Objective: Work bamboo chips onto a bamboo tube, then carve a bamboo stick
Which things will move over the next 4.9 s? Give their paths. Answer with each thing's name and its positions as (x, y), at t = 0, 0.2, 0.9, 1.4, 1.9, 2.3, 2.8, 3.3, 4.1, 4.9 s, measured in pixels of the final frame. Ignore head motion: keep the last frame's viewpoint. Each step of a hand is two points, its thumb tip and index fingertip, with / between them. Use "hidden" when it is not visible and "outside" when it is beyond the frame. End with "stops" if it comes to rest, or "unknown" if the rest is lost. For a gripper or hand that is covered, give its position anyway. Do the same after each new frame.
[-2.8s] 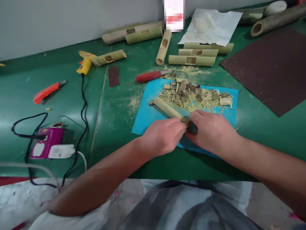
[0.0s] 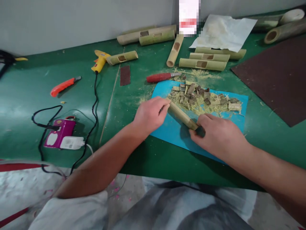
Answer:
left hand: (175, 112)/(177, 112) (181, 120)/(181, 122) (179, 116)/(179, 118) (180, 120)/(179, 122) (177, 116)/(178, 117) (179, 118)/(176, 121) (177, 116)/(177, 118) (178, 119)/(176, 122) (182, 121)/(184, 119) (183, 122)/(185, 119)

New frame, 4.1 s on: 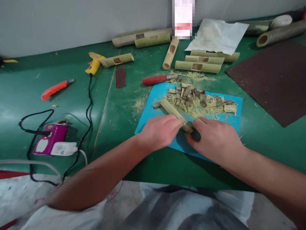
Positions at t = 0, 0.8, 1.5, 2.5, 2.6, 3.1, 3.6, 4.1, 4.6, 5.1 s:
left hand: (179, 123)/(181, 121) (179, 124)/(182, 121) (180, 122)/(183, 120) (170, 110)/(173, 109) (174, 114)/(174, 116) (178, 118)/(178, 118) (174, 117)/(174, 117) (171, 112)/(173, 111) (175, 118)/(175, 121) (172, 116)/(173, 117)
right hand: (190, 132)/(195, 133) (188, 132)/(195, 132) (191, 126)/(197, 127) (189, 129)/(196, 130) stops

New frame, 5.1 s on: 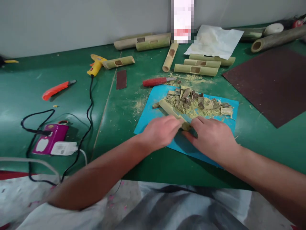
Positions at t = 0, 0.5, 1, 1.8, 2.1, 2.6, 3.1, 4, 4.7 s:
small dark sandpaper piece: hidden hidden hidden (156, 106) (157, 110) (160, 107) (161, 111) (158, 109) hidden
left hand: (171, 115)/(172, 117) (173, 116)/(172, 119) (169, 112)/(169, 116) (167, 109)/(170, 109) (166, 109)/(169, 108) (166, 104)/(170, 102) (170, 109)/(173, 108) (169, 110)/(172, 109) (171, 113)/(175, 111)

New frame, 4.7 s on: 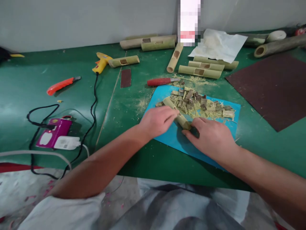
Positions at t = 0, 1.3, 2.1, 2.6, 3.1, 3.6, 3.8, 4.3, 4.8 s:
right hand: (187, 130)/(194, 130) (187, 131)/(194, 131) (183, 129)/(191, 127) (192, 121)/(198, 122) (188, 123)/(193, 125) stops

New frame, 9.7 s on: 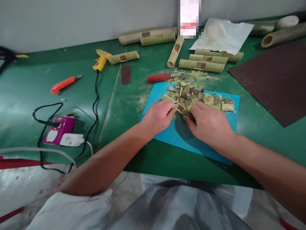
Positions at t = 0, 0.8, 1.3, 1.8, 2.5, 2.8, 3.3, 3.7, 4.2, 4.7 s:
small dark sandpaper piece: (169, 112) (166, 114) (167, 115) hidden hidden hidden hidden hidden hidden (173, 121)
left hand: (174, 109)/(176, 109) (174, 108)/(178, 107) (175, 111)/(179, 109) (177, 112)/(180, 111) (181, 110)/(183, 107) (180, 112)/(183, 110) (180, 112)/(184, 110) (180, 112)/(183, 111) (179, 112)/(183, 112) (180, 117)/(182, 120)

